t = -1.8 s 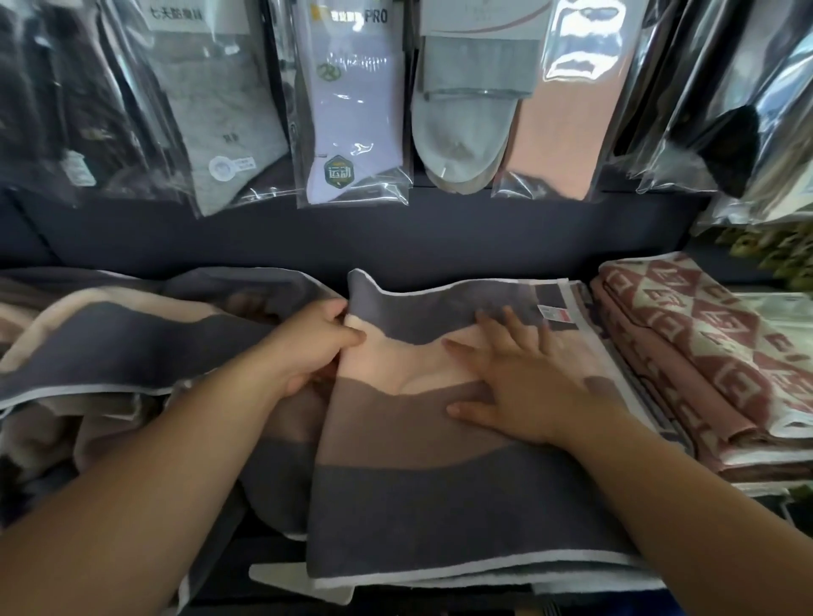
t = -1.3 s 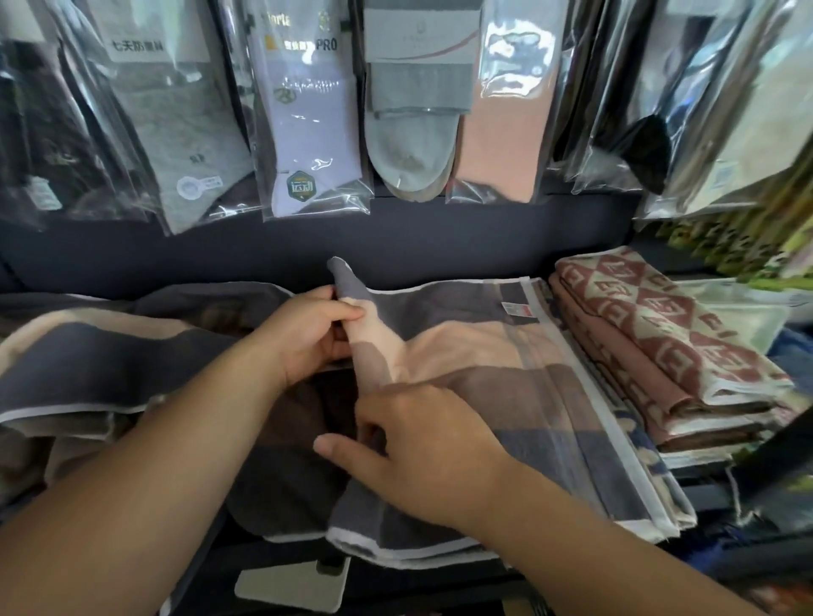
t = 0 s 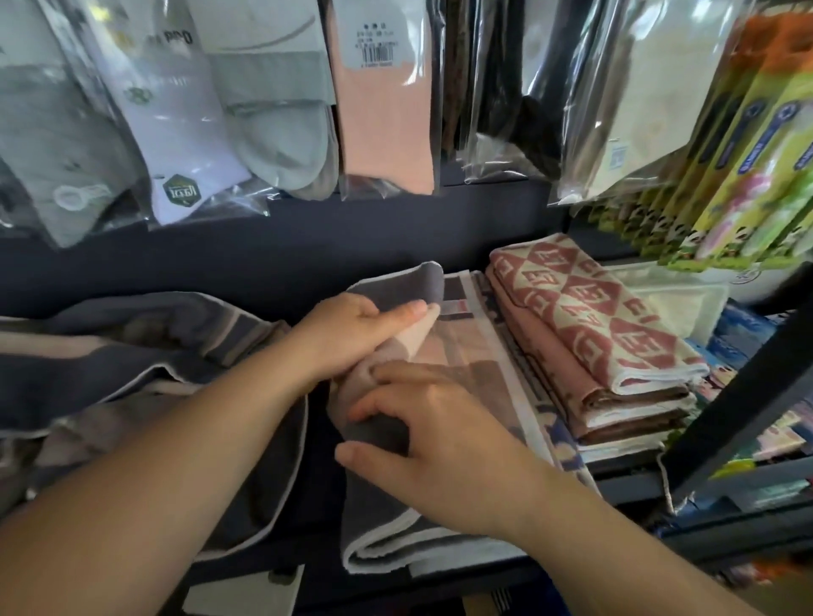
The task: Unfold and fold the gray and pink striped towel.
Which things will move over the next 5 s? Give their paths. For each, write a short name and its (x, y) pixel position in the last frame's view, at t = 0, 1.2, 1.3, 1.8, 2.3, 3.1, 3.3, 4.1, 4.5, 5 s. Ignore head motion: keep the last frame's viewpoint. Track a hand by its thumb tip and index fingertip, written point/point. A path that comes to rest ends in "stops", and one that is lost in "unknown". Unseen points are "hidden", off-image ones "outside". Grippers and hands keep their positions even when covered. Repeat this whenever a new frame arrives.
gray and pink striped towel: (426, 406) (387, 424) (385, 423) (357, 426) (317, 436) (307, 440) (310, 441) (319, 438) (302, 445) (363, 438)
left hand: (429, 304)/(377, 350) (388, 374)/(379, 364) (395, 333)/(393, 348) (273, 327)/(276, 311) (138, 327)/(160, 334) (172, 350)/(203, 353) (130, 341)/(200, 360) (95, 361)/(191, 380) (164, 311)/(280, 329) (382, 324)/(395, 327)
right hand: (340, 447)/(354, 429) (447, 379)/(465, 355) (434, 369)/(446, 336) (299, 410)/(290, 427) (285, 411)/(267, 386) (247, 426)/(233, 412) (244, 424)/(240, 431) (243, 415)/(260, 445) (198, 362)/(249, 395) (456, 375)/(420, 347)

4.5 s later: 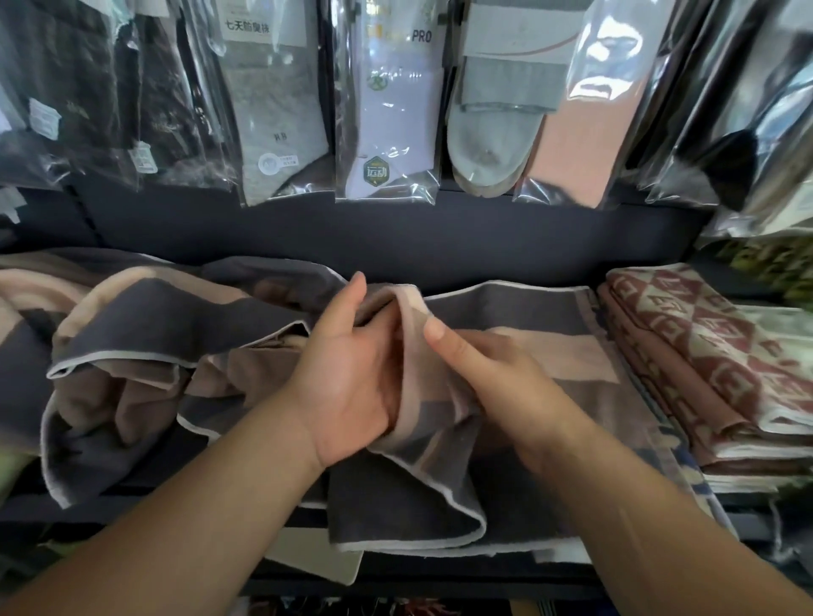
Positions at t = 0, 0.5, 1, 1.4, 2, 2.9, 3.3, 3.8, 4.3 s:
gray and pink striped towel: (476, 419) (496, 426) (522, 415) (526, 415) (516, 415) (474, 421) (481, 410) (512, 412) (554, 404)
left hand: (368, 277)/(446, 311) (528, 323)/(531, 327) (574, 329)/(563, 300) (550, 293)/(539, 294) (561, 284)/(551, 289) (407, 358)/(360, 331) (386, 308)/(385, 310) (389, 317)/(399, 302) (536, 238)/(533, 268)
right hand: (421, 328)/(416, 366) (596, 383)/(567, 350) (677, 416)/(676, 360) (704, 470)/(688, 452) (692, 488)/(670, 478) (477, 422)/(484, 350) (476, 426)/(484, 350) (348, 449)/(380, 439) (587, 410)/(585, 381)

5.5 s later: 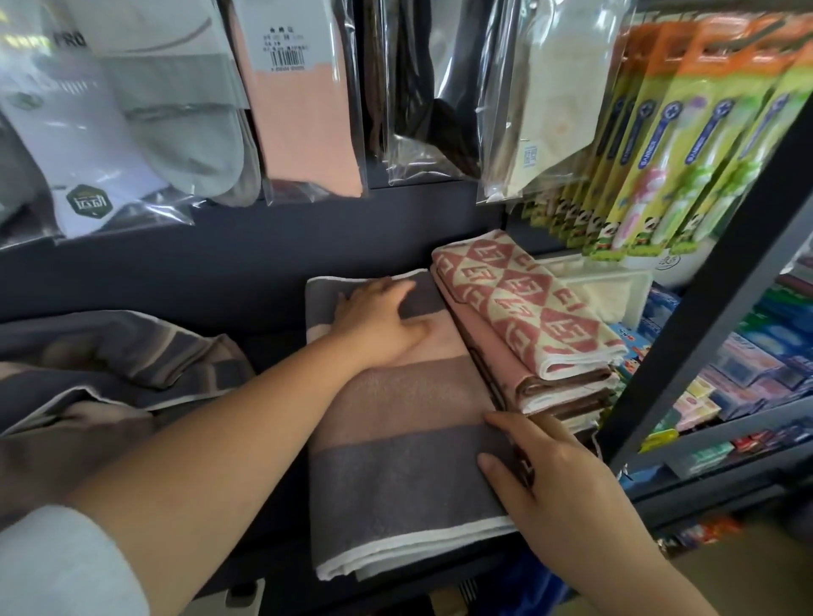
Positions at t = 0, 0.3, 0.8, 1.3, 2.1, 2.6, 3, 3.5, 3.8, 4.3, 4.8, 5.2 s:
gray and pink striped towel: (400, 406) (393, 410) (390, 402) (392, 407) (397, 384) (361, 392) (327, 404) (235, 393) stops
gray and pink striped towel: (83, 362) (83, 362) (83, 362) (83, 362) (83, 362) (83, 362) (83, 362) outside outside outside outside (74, 414)
left hand: (437, 319)/(414, 281) (362, 387)/(318, 347) (350, 449)/(350, 423) (354, 424)/(333, 398) (339, 285)/(329, 290) (365, 358)/(340, 349) (321, 368)/(299, 348) (15, 444)/outside outside outside outside outside
right hand: (477, 454)/(477, 403) (477, 466)/(498, 448) (521, 412)/(523, 426) (498, 464)/(527, 435) (337, 469)/(352, 366) (357, 443)/(376, 356) (312, 452)/(340, 368) (89, 445)/(145, 405) (98, 409)/(141, 394) (60, 267)/(92, 285) (182, 329)/(229, 324) (316, 274)/(297, 288)

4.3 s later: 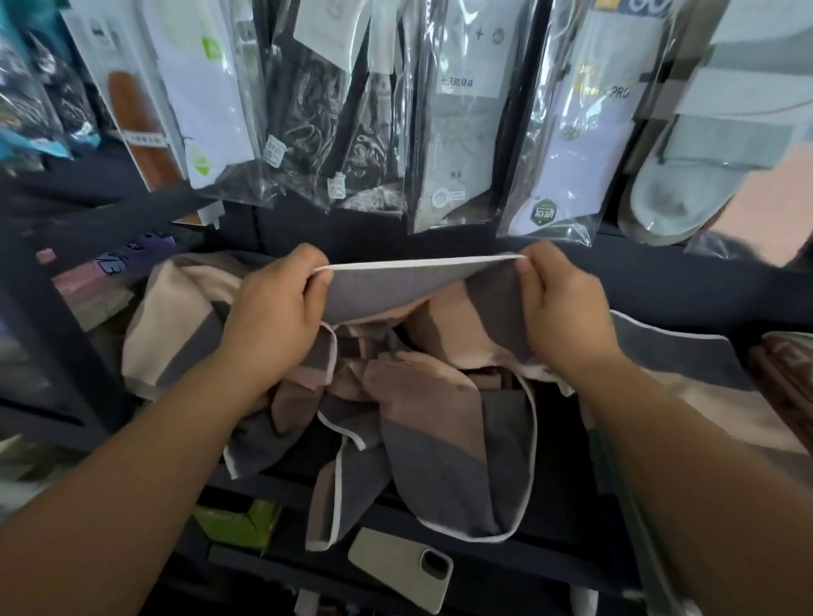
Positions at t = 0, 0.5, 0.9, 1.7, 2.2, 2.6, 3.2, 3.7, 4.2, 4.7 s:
gray and pink striped towel: (419, 298) (466, 356) (475, 373) (583, 333) (538, 475) (540, 435) (526, 451) (519, 452) (491, 434) (466, 436)
left hand: (325, 268)/(321, 277) (305, 311)/(307, 320) (275, 328)/(273, 335) (244, 6)/(235, 55) (387, 312)/(358, 331) (384, 265)/(370, 283) (342, 377)/(327, 338) (256, 407)/(266, 422) (275, 311)/(261, 313) (239, 450)/(208, 400)
right hand: (521, 260)/(524, 278) (657, 350)/(676, 356) (746, 336)/(728, 343) outside (762, 345)/(748, 367) (779, 310)/(774, 317) (511, 387)/(508, 343) (381, 420)/(383, 380) (389, 419)/(388, 375) (290, 386)/(297, 364)

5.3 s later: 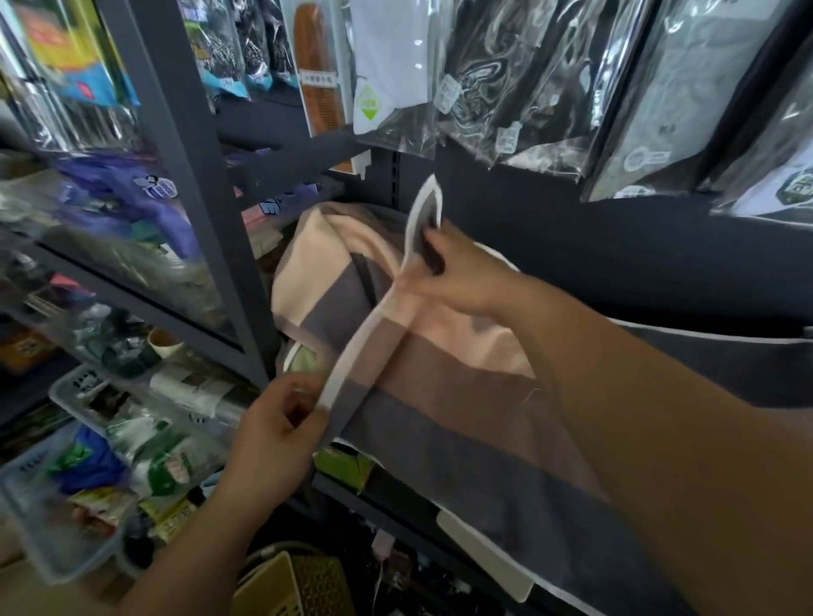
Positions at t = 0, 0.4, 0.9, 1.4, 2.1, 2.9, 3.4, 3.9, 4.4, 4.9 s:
gray and pink striped towel: (521, 413) (543, 403) (498, 414) (597, 458) outside outside outside outside outside (797, 524)
left hand: (322, 402)/(330, 388) (376, 453)/(351, 441) (288, 392)/(291, 413) (391, 418)/(387, 442) outside outside outside outside (696, 371)/(641, 338) (633, 308)/(623, 319)
right hand: (397, 279)/(423, 240) (350, 294)/(360, 273) (363, 231)/(385, 248) (442, 233)/(441, 228) outside outside outside outside outside outside

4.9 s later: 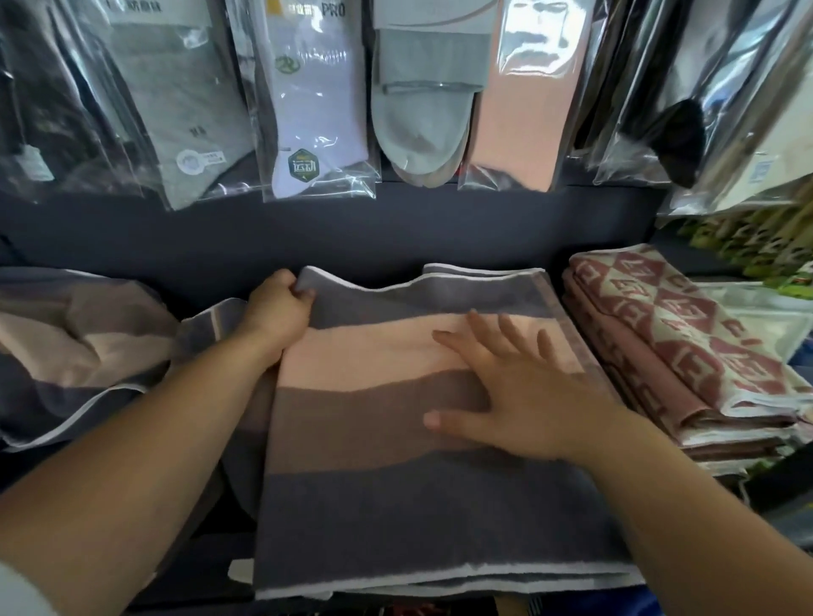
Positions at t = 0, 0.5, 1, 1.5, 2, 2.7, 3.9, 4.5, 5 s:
gray and pink striped towel: (432, 419) (432, 426) (434, 419) (514, 404) (525, 423) (525, 421) (550, 420) (552, 427) (547, 370)
left hand: (307, 290)/(301, 303) (327, 325)/(328, 330) (334, 316)/(349, 302) (403, 293)/(413, 282) (486, 277)/(494, 267) (513, 298)/(498, 275) (513, 459)/(487, 392) (468, 312)/(451, 318) (462, 238)/(458, 237)
right hand: (429, 422)/(435, 332) (410, 445)/(419, 349) (424, 380)/(419, 339) (340, 442)/(318, 385) (548, 378)/(579, 438) (636, 460)/(633, 462) (640, 460)/(650, 393) (653, 481)/(658, 460) (647, 442)/(644, 396)

